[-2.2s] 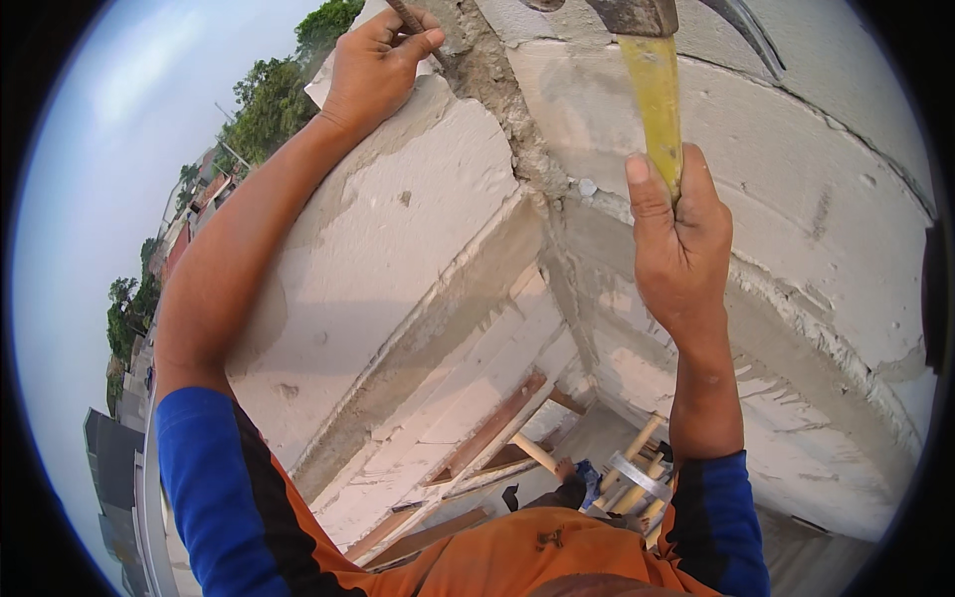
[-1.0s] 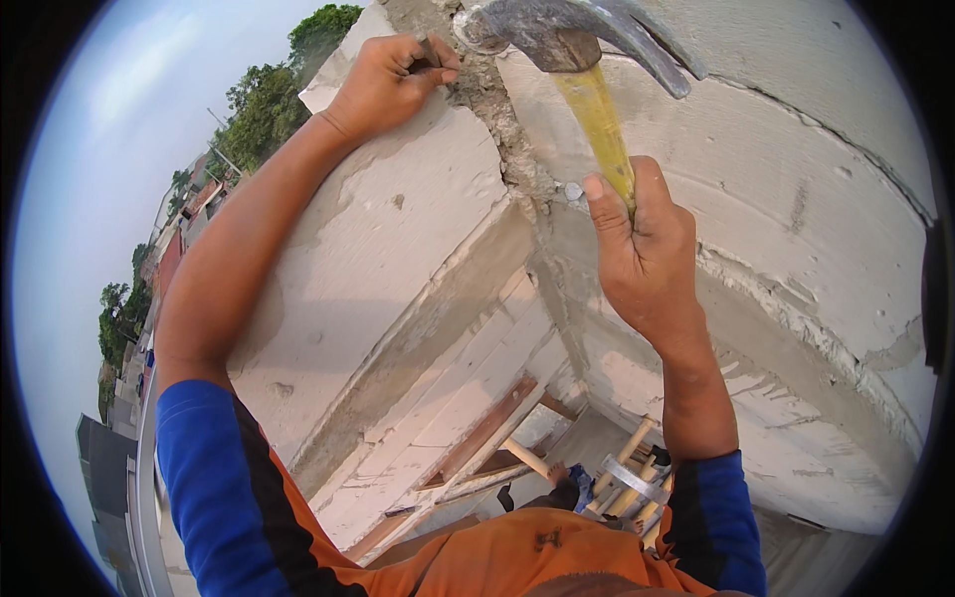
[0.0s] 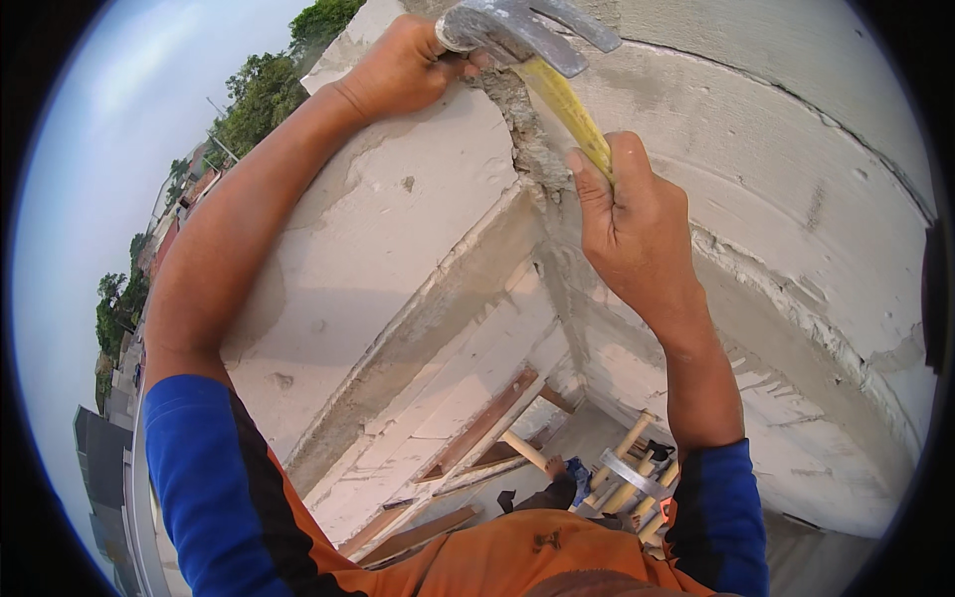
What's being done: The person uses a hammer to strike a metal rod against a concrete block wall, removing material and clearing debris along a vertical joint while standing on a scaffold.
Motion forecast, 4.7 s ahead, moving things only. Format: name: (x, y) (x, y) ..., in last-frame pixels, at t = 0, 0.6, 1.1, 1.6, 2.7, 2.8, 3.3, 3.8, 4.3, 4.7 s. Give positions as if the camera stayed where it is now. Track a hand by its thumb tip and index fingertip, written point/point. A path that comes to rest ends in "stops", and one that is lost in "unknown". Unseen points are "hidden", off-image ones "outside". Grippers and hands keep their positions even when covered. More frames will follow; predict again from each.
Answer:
yellow-handled claw hammer: (560, 96) (706, 90) (710, 199) (711, 204) (670, 279) (673, 279) (670, 272) (671, 256) (734, 161) (725, 132)
short metal rod: (452, 57) (457, 49) (401, 48) (403, 37) (430, 49) (425, 47) (439, 45) (442, 46) (505, 51) (478, 62)
left hand: (461, 58)/(472, 58) (467, 53)/(475, 53) (431, 56)/(425, 51) (424, 46)/(426, 35) (440, 65)/(448, 55) (444, 54)/(451, 46) (458, 57)/(460, 52) (457, 60)/(464, 56) (480, 69)/(508, 56) (484, 67)/(514, 51)
right hand: (571, 167)/(598, 165) (665, 166)/(667, 176) (677, 263)/(685, 269) (682, 263)/(684, 274) (660, 321)/(665, 327) (663, 321)/(668, 327) (656, 320)/(663, 333) (654, 309)/(661, 319) (688, 235)/(701, 246) (638, 206)/(658, 216)

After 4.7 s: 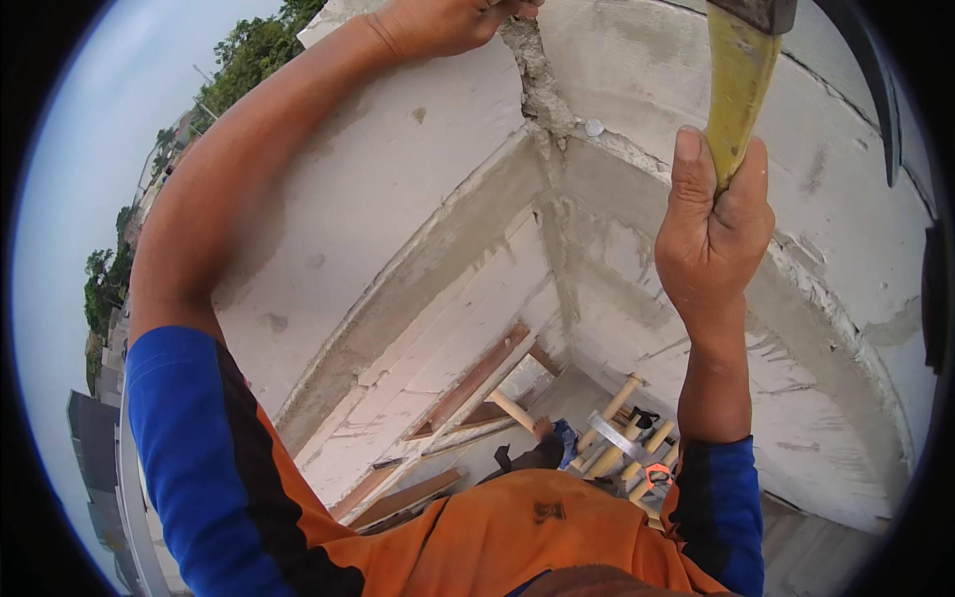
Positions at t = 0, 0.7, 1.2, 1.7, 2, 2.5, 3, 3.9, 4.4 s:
yellow-handled claw hammer: (740, 78) (769, 103) (743, 128) (674, 85) (609, 38) (734, 43) (718, 142) (540, 195) (517, 139)
short metal rod: (500, 4) outside outside outside outside outside outside hidden hidden
left hand: (505, 10)/outside outside outside (478, 6)/(496, 1) (494, 7)/outside (484, 2)/outside outside (462, 49)/(498, 40) (459, 44)/(491, 31)
right hand: (659, 134)/(677, 147) (728, 165)/(720, 175) (710, 184)/(704, 194) (658, 156)/(679, 166) (612, 124)/(644, 135) (691, 109)/(705, 122) (688, 193)/(692, 201) (558, 223)/(580, 208) (557, 205)/(582, 180)

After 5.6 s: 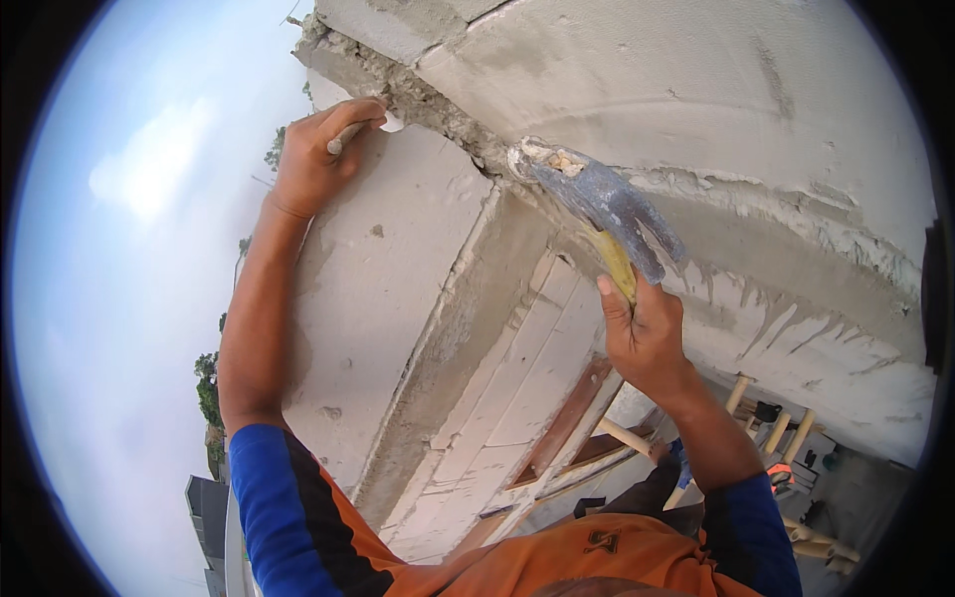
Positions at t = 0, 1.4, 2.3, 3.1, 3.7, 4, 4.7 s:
yellow-handled claw hammer: (610, 251) (606, 128) (556, 134) (705, 182) (591, 250) (589, 260) (598, 218)
short metal rod: (348, 134) hidden (414, 93) (346, 80) (474, 163) (467, 149) (471, 140)
left hand: (359, 128)/(379, 110) (383, 107)/(405, 95) (388, 117)/(403, 101) (361, 89)/(365, 84) (435, 159)/(443, 144) (440, 149)/(439, 141) (424, 153)/(436, 133)
right hand: (602, 285)/(619, 276) (562, 194)/(575, 207) (550, 175)/(565, 174) (666, 236)/(669, 249) (572, 283)/(583, 283) (561, 280)/(565, 261) (566, 245)/(578, 244)

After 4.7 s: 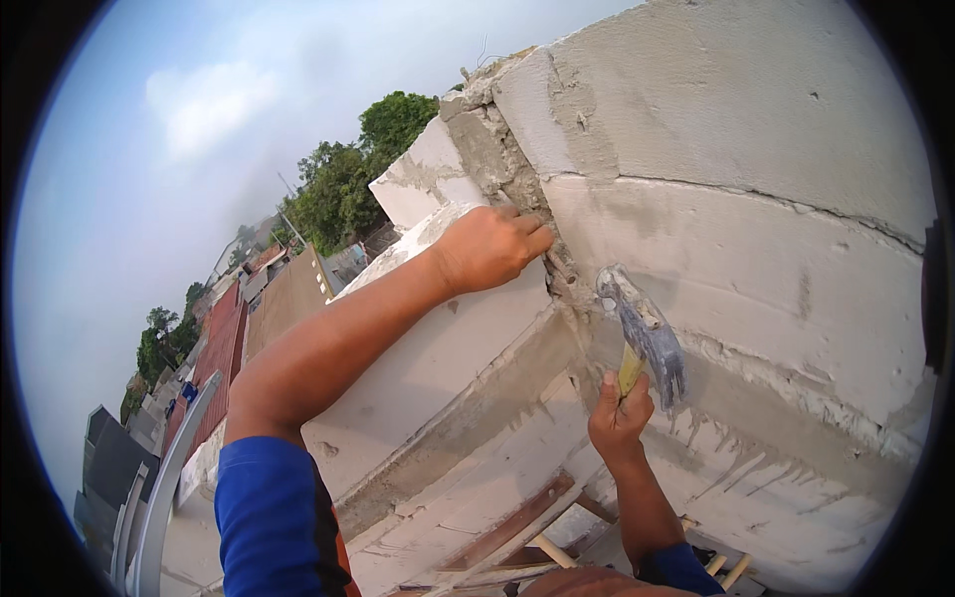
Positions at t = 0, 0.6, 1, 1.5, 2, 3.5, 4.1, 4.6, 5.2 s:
yellow-handled claw hammer: (633, 358) (645, 385) (666, 370) (660, 366) (676, 374) (410, 106) (333, 69) (369, 81) (334, 77)
short metal rod: (555, 260) (537, 217) (499, 167) (469, 149) (439, 166) (435, 171) (437, 160) (439, 159) (446, 157)
left hand: (511, 254)/(529, 241) (497, 212)/(514, 202) (497, 179)/(503, 169) (487, 163)/(487, 152) (456, 164)/(448, 158) (448, 163)/(455, 162) (456, 158)/(464, 159) stops
right hand: (601, 373)/(609, 375) (602, 380)/(607, 385) (630, 384)/(632, 385) (629, 389)/(634, 390) (639, 403)/(642, 409) (488, 123)/(502, 120) (457, 111)/(475, 106) (434, 116)/(456, 109) (422, 96)/(449, 89)

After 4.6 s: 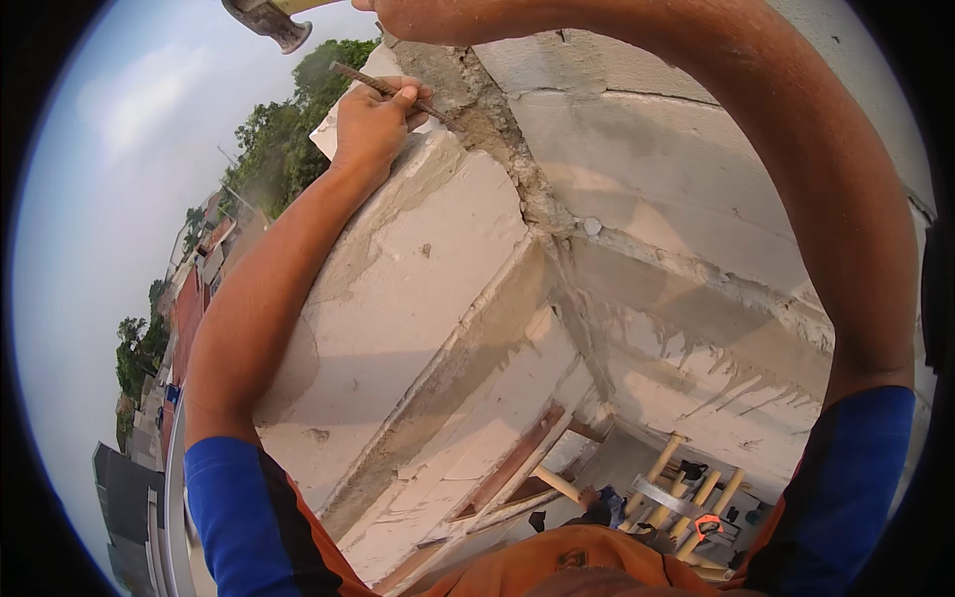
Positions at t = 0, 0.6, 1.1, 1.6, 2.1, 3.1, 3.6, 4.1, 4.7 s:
yellow-handled claw hammer: (301, 4) (257, 6) (689, 23) (383, 18) (305, 33) (717, 23) (733, 51) (744, 124) (613, 222)
short metal rod: (388, 91) (395, 87) (394, 87) (399, 91) (395, 84) (404, 81) (405, 93) (410, 94) (397, 93)
left hand: (409, 87)/(418, 85) (415, 83)/(424, 84) (412, 82)/(420, 82) (420, 86)/(426, 88) (422, 84)/(430, 88) (426, 82)/(435, 85) (413, 80)/(413, 73) (429, 98)/(422, 89) (412, 98)/(406, 82)
right hand: (387, 32)/(413, 24) (371, 9)/outside (350, 6)/outside (362, 14)/(402, 0) (357, 11)/outside (376, 12)/outside outside outside (634, 270)/(638, 280)

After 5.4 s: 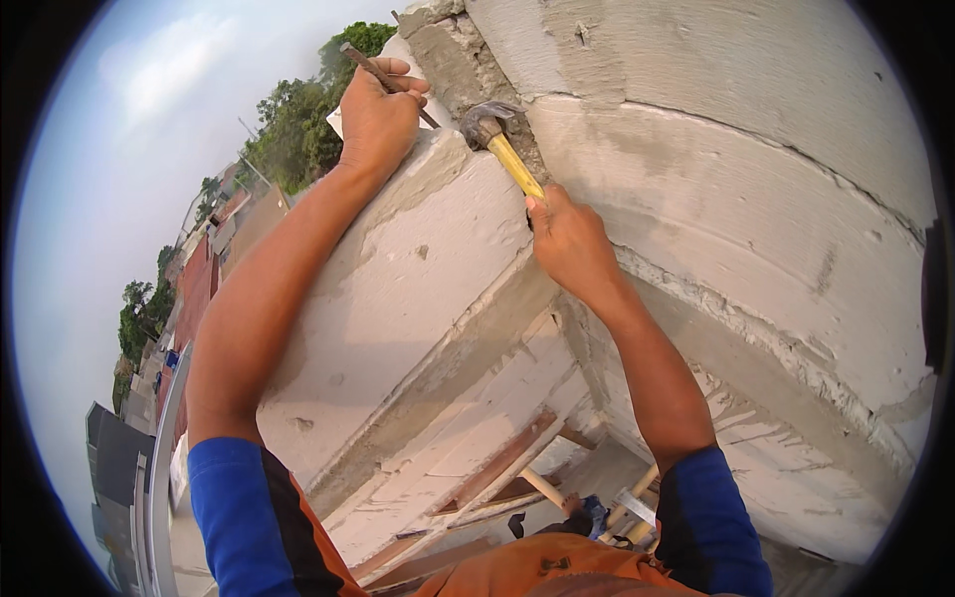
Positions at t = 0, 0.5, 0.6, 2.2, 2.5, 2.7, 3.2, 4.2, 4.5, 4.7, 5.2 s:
yellow-handled claw hammer: (509, 160) (579, 212) (596, 227) (625, 373) (715, 378) (810, 366) (898, 433) hidden hidden hidden hidden
short metal rod: (391, 85) (397, 86) (398, 87) (428, 69) (430, 76) (431, 80) (435, 89) (348, 50) (404, 81) (499, 47) (630, 26)
left hand: (411, 92)/(405, 71) (413, 89)/(404, 69) (417, 85)/(404, 67) (446, 77)/(445, 71) unknown
right hand: (532, 203)/(549, 210) (577, 251)/(572, 225) (597, 288)/(578, 275) (630, 402)/(623, 405) (695, 416)/(696, 417) (779, 389)/(776, 398) unknown

